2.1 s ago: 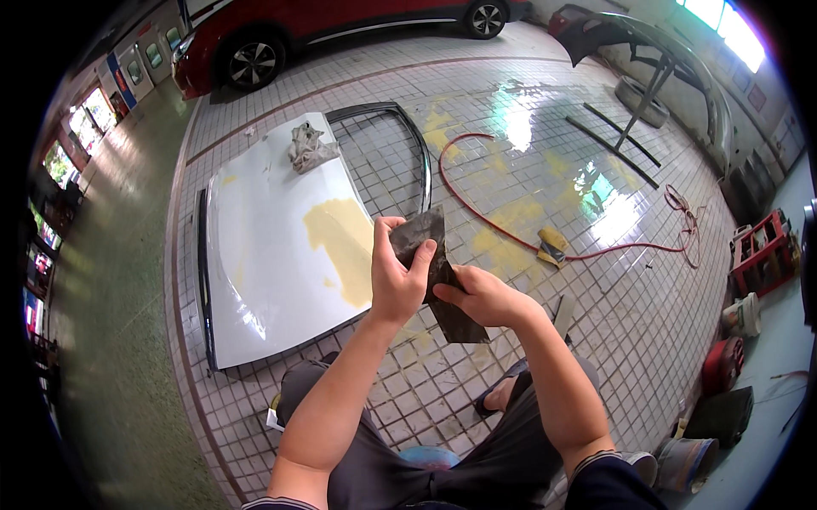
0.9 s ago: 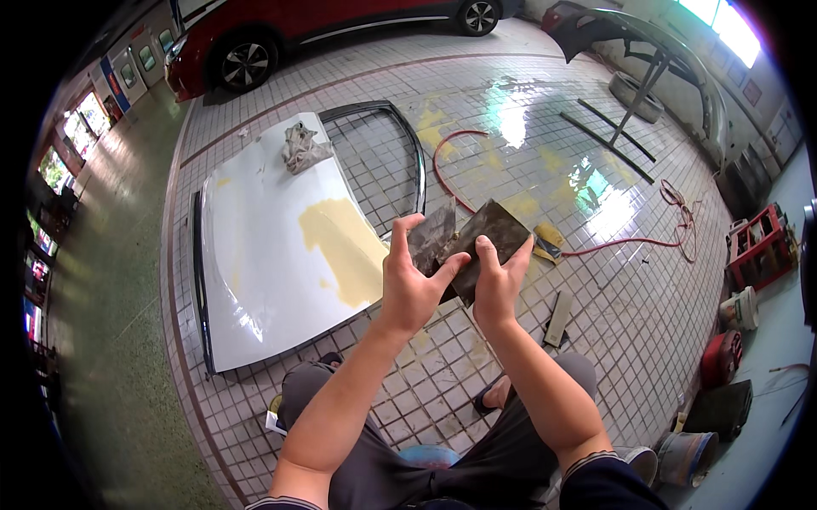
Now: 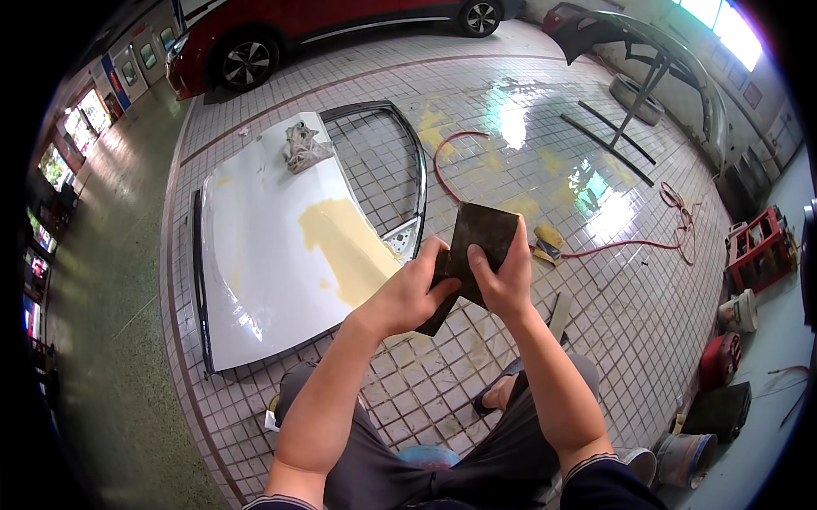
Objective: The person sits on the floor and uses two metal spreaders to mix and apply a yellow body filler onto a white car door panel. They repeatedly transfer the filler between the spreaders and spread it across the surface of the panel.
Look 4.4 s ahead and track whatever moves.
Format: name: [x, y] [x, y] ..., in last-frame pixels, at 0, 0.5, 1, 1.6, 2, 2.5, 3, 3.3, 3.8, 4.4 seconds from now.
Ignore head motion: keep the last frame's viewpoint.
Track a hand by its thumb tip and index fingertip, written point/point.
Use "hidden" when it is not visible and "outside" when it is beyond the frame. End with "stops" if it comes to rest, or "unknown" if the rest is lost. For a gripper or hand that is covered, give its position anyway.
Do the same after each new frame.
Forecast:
dark metal spreader: [437, 293] [398, 215] [422, 221] [442, 245] [432, 247] [406, 239] [404, 229] [411, 234] [383, 229] [409, 232]
dark metal spreader: [484, 250] [493, 240] [471, 259] [518, 189] [509, 180] [478, 225] [442, 252] [434, 279] [451, 242] [428, 303]
left hand: [454, 288]/[447, 254] [394, 212]/[394, 196] [424, 226]/[415, 204] [446, 252]/[445, 236] [446, 245]/[424, 227] [420, 223]/[409, 219] [424, 227]/[408, 214] [422, 226]/[410, 215] [396, 217]/[363, 211] [423, 230]/[409, 217]
right hand: [474, 247]/[490, 218] [491, 231]/[501, 204] [483, 236]/[472, 216] [524, 217]/[524, 217] [501, 223]/[505, 194] [464, 246]/[474, 210] [425, 278]/[438, 236] [425, 294]/[433, 250] [438, 260]/[443, 224] [415, 290]/[423, 292]

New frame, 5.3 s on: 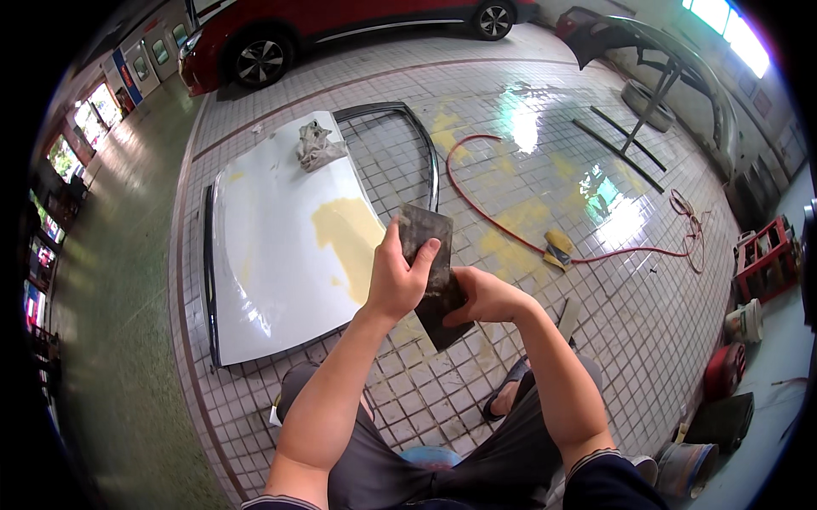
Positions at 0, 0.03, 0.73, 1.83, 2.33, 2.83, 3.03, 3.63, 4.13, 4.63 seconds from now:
dark metal spreader: [426, 242] [423, 240] [413, 235] [412, 238] [417, 237] [426, 240] [446, 271] hidden hidden hidden
dark metal spreader: [447, 317] [445, 314] [464, 248] [462, 233] [448, 300] [484, 227] [510, 213] [470, 233] hidden hidden
left hand: [437, 239]/[423, 225] [433, 236]/[419, 223] [423, 230]/[415, 223] [427, 231]/[410, 221] [424, 228]/[407, 221] [429, 226]/[424, 201] [438, 301]/[471, 261] [413, 476]/[430, 462] outside/[366, 500] outside
right hand: [442, 323]/[433, 292] [443, 317]/[436, 286] [465, 251]/[490, 218] [453, 255]/[467, 214] [434, 289]/[438, 260] [489, 239]/[483, 210] [502, 226]/[507, 194] [459, 247]/[454, 238] [339, 351]/[334, 328] [279, 438]/[275, 402]

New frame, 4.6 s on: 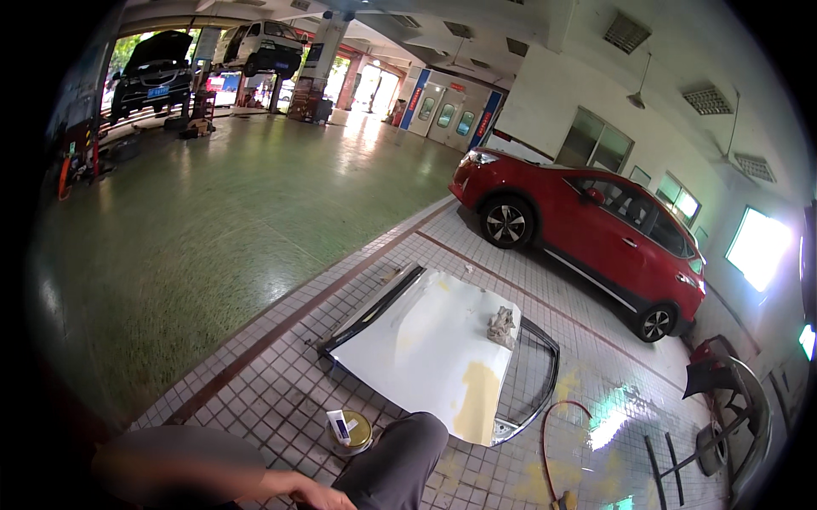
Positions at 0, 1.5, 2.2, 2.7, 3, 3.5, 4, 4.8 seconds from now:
dark metal spreader: hidden [306, 448] [341, 425] [347, 420] [352, 431] [358, 427] [357, 427] [456, 438]
dark metal spreader: hidden hidden [496, 443] [483, 426] [474, 424] [421, 428] [401, 424] [422, 376]
round gold can lid: [350, 430] [350, 430] [350, 430] [361, 431] [367, 429] [366, 422] stops
white and blue hardener tube: [340, 427] [340, 427] [340, 427] [361, 420] [366, 421] [367, 420] [365, 419] hidden
left hand: [359, 498]/[365, 509] [318, 453]/[312, 453] [346, 437]/[332, 419] [354, 436]/[334, 411] [364, 444]/[339, 411] [366, 444]/[345, 414] [366, 444]/[346, 414] [445, 448]/[450, 425]
right hand: [453, 428]/[452, 416] outside [495, 442]/[498, 435] [481, 430]/[496, 428] [470, 427]/[485, 423] [433, 437]/[426, 426] [405, 423]/[408, 421] [424, 383]/[427, 375]

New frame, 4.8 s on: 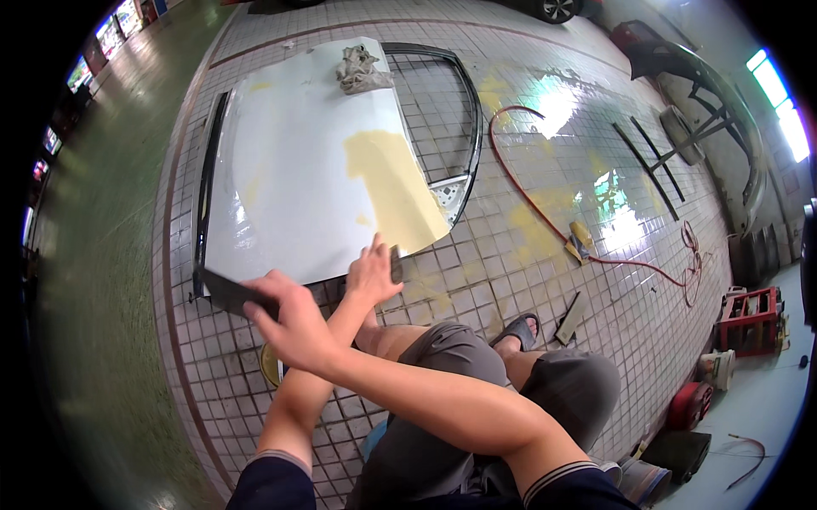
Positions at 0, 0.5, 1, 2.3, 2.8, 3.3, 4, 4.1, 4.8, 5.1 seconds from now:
dark metal spreader: [396, 265] [438, 293] [438, 295] [294, 355] [294, 354] [292, 358] [290, 363] [286, 366] [325, 416] [332, 415]
dark metal spreader: [237, 296] [245, 280] [240, 282] [244, 326] [248, 321] [250, 321] [256, 307] [262, 311] [281, 339] [289, 350]
round gold can lid: [272, 365] [272, 365] [272, 365] [269, 360] [270, 363] [270, 362] [278, 364] [273, 368] [303, 417] [312, 416]
white and blue hardener tube: hidden hidden hidden hidden hidden hidden [281, 355] [280, 355] [315, 402] [323, 400]
left hand: [394, 290]/[375, 254] [429, 311]/[432, 274] [429, 309]/[430, 274] [316, 360]/[268, 351] [318, 366]/[272, 349] [313, 364]/[276, 346] [310, 373]/[265, 352] [307, 378]/[258, 352] [341, 434]/[305, 408] [348, 429]/[312, 407]
right hand: [249, 305]/[245, 283] [261, 290]/[254, 276] [251, 292]/[247, 281] [255, 328]/[257, 325] [260, 324]/[262, 323] [262, 331]/[261, 326] [266, 314]/[267, 312] [271, 315]/[268, 311] [293, 364]/[290, 360] [296, 358]/[299, 357]

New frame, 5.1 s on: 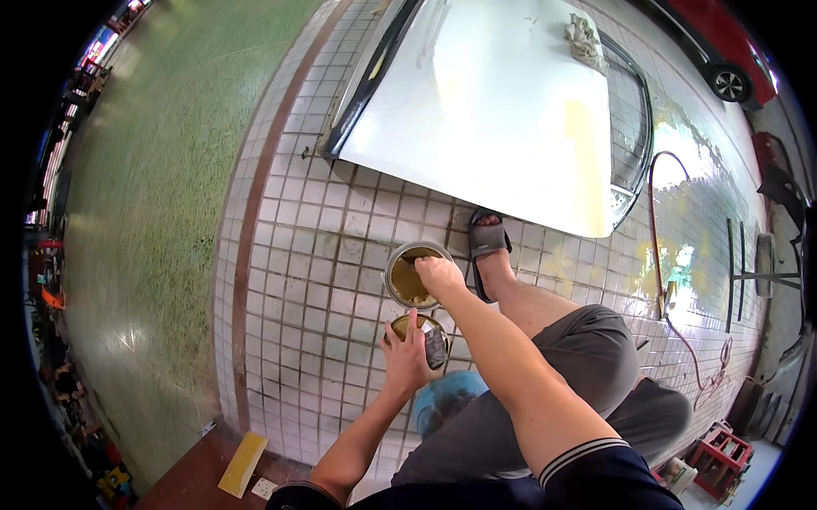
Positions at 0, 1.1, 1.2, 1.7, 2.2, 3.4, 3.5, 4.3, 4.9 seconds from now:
dark metal spreader: [434, 348] [431, 346] [430, 345] [410, 318] [440, 266] [501, 210] [571, 196] [736, 282] [743, 303]
dark metal spreader: [415, 259] [411, 273] [412, 267] [436, 238] [596, 198] [728, 296] [729, 302] [755, 305] [759, 332]
round gold can lid: [416, 342] [412, 340] [411, 340] [392, 315] [422, 267] [462, 293] stops
white and blue hardener tube: [428, 328] [423, 327] [422, 325] [398, 298] [433, 251] [486, 311] [486, 311] hidden hidden
left hand: [442, 369]/[416, 331] [438, 372]/[415, 334] [436, 373]/[414, 332] [418, 346]/[389, 294] [444, 297]/[421, 245] [518, 240]/[484, 190] [588, 225]/[550, 178] [738, 275]/[731, 275] [744, 285]/[737, 283]
right hand: [421, 271]/[421, 271] [425, 282]/[418, 272] [426, 274]/[421, 263] [455, 240]/[443, 226] [613, 215]/[610, 196] [724, 315]/[735, 313] [725, 319]/[737, 318] [744, 312]/[756, 311] [743, 340]/[760, 323]

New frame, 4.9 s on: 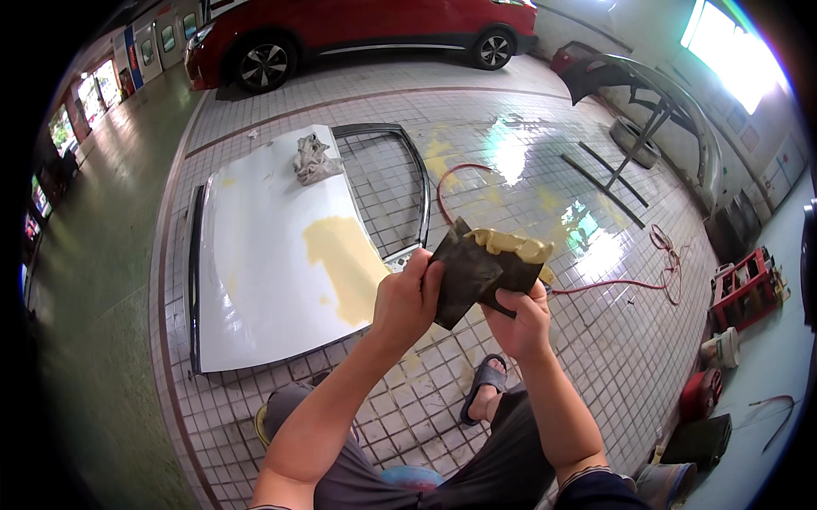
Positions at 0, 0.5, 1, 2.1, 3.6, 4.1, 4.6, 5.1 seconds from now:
dark metal spreader: [461, 274] [439, 275] [437, 273] [444, 286] [357, 275] [396, 276] [405, 284] [407, 283]
dark metal spreader: [513, 272] [471, 246] [469, 275] [508, 297] [411, 315] [463, 247] [443, 250] [437, 260]
left hand: [435, 264]/[430, 269] [411, 268]/[410, 274] [406, 262]/[403, 271] [413, 262]/[411, 282] [344, 262]/[360, 272] [366, 255]/[368, 276] [382, 266]/[379, 278] [382, 270]/[376, 282]
right hand: [499, 300]/[498, 267] [472, 291]/[462, 258] [465, 304]/[447, 280] [489, 284]/[494, 323] [416, 282]/[392, 302] [486, 249]/[466, 247] [451, 274]/[446, 246] [447, 291]/[441, 257]

